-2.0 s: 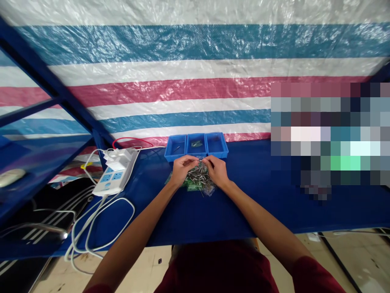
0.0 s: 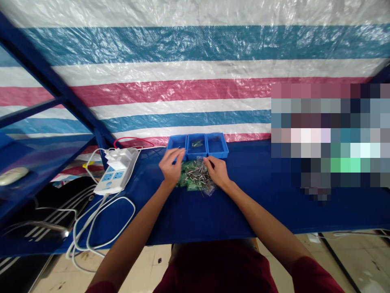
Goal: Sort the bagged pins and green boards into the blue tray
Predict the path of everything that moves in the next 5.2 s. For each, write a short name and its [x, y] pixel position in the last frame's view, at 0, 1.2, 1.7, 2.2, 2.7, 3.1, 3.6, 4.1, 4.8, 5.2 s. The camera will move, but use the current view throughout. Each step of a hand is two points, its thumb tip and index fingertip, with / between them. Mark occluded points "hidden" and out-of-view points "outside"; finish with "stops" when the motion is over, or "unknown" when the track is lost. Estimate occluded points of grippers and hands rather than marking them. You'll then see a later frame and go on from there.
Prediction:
left hand: [182, 153]/[184, 151] [191, 160]/[193, 164] [195, 164]/[197, 164] [200, 168]/[200, 168] [197, 164]/[197, 164] [197, 163]/[196, 163] [196, 161]/[196, 161] [197, 162]/[198, 160] [198, 161]/[197, 160] [193, 160]/[195, 158]
right hand: [204, 159]/[203, 167] [198, 171]/[200, 168] [200, 169]/[201, 167] [202, 163]/[205, 165] [203, 161]/[201, 161] [201, 161]/[201, 166] [206, 157]/[207, 167] [206, 157]/[205, 165] [202, 161]/[200, 163] [204, 160]/[200, 162]

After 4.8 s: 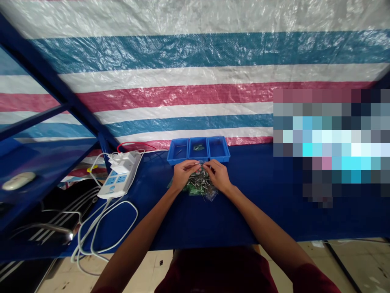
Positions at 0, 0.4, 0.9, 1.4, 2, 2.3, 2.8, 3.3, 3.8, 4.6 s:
small metal pin: [202, 165] [200, 164] [201, 162] [200, 165] [199, 159] [201, 161] [200, 163] [200, 165] [202, 156] hidden
left hand: [200, 166]/[199, 164] [195, 165]/[197, 163] [197, 166]/[199, 166] [197, 166]/[198, 165] [197, 159]/[196, 159] [197, 163]/[200, 162] [197, 166]/[199, 166] [198, 166]/[197, 164] [200, 160]/[202, 159] [194, 164]/[197, 162]
right hand: [204, 166]/[202, 168] [206, 165]/[202, 167] [207, 165]/[202, 164] [204, 167]/[201, 168] [203, 159]/[201, 162] [208, 158]/[205, 159] [203, 166]/[201, 166] [204, 166]/[201, 168] [210, 154]/[206, 155] [205, 166]/[201, 165]

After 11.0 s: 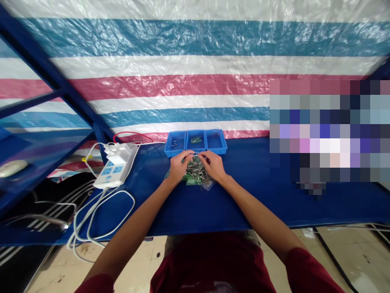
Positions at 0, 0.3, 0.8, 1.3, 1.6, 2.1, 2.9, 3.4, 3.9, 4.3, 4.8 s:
small metal pin: [196, 155] [196, 154] [197, 153] [188, 149] [177, 145] hidden hidden hidden hidden hidden hidden
left hand: [192, 155]/[195, 153] [194, 155]/[194, 153] [194, 154]/[194, 154] [187, 152]/[190, 147] [176, 148]/[178, 147] [181, 150]/[184, 148] [191, 159]/[193, 160] [191, 159]/[194, 155] [192, 159]/[193, 158] [197, 162]/[199, 157] [193, 156]/[197, 151]
right hand: [200, 156]/[197, 157] [198, 158]/[196, 159] [199, 157]/[197, 159] [202, 155]/[199, 158] [201, 155]/[199, 159] [195, 164]/[198, 160] [200, 164]/[199, 165] [199, 161]/[199, 160] [204, 157]/[208, 158] [203, 157]/[205, 157] [204, 154]/[206, 148]

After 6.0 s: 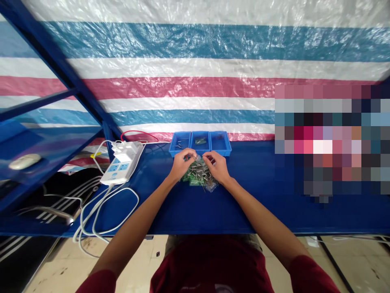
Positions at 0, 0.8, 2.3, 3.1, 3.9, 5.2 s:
small clear bag of pins: [199, 159] [194, 163] [220, 146] stops
bagged green board: hidden hidden [196, 160] [198, 153] [198, 151] [200, 156]
left hand: [196, 156]/[195, 159] [198, 155]/[192, 167] [194, 157]/[194, 158] [193, 152]/[194, 154] stops
right hand: [204, 158]/[201, 157] [200, 163]/[197, 161] [209, 157]/[205, 157] [207, 158]/[205, 154] [205, 157]/[203, 147] [207, 156]/[202, 149]

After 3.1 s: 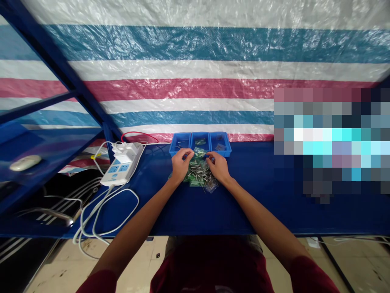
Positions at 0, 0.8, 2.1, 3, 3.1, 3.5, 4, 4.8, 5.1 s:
bagged green board: [199, 154] [198, 151] [200, 156] [199, 165] [202, 159] [201, 145] stops
bagged green board: hidden hidden hidden hidden hidden hidden [190, 165] [198, 156] [200, 156]
left hand: [193, 153]/[194, 155] [196, 155]/[194, 154] [199, 158]/[195, 153] [188, 147]/[188, 155] [187, 148]/[187, 156] [190, 158]/[190, 157] [189, 164]/[189, 163] [197, 156]/[196, 154] [198, 156]/[195, 153]
right hand: [208, 159]/[205, 155] [206, 158]/[203, 148] [208, 156]/[203, 150] [201, 161]/[203, 164] [204, 156]/[204, 159] [209, 152]/[208, 150] [206, 157]/[204, 158] [203, 158]/[204, 162] [207, 156]/[202, 153]

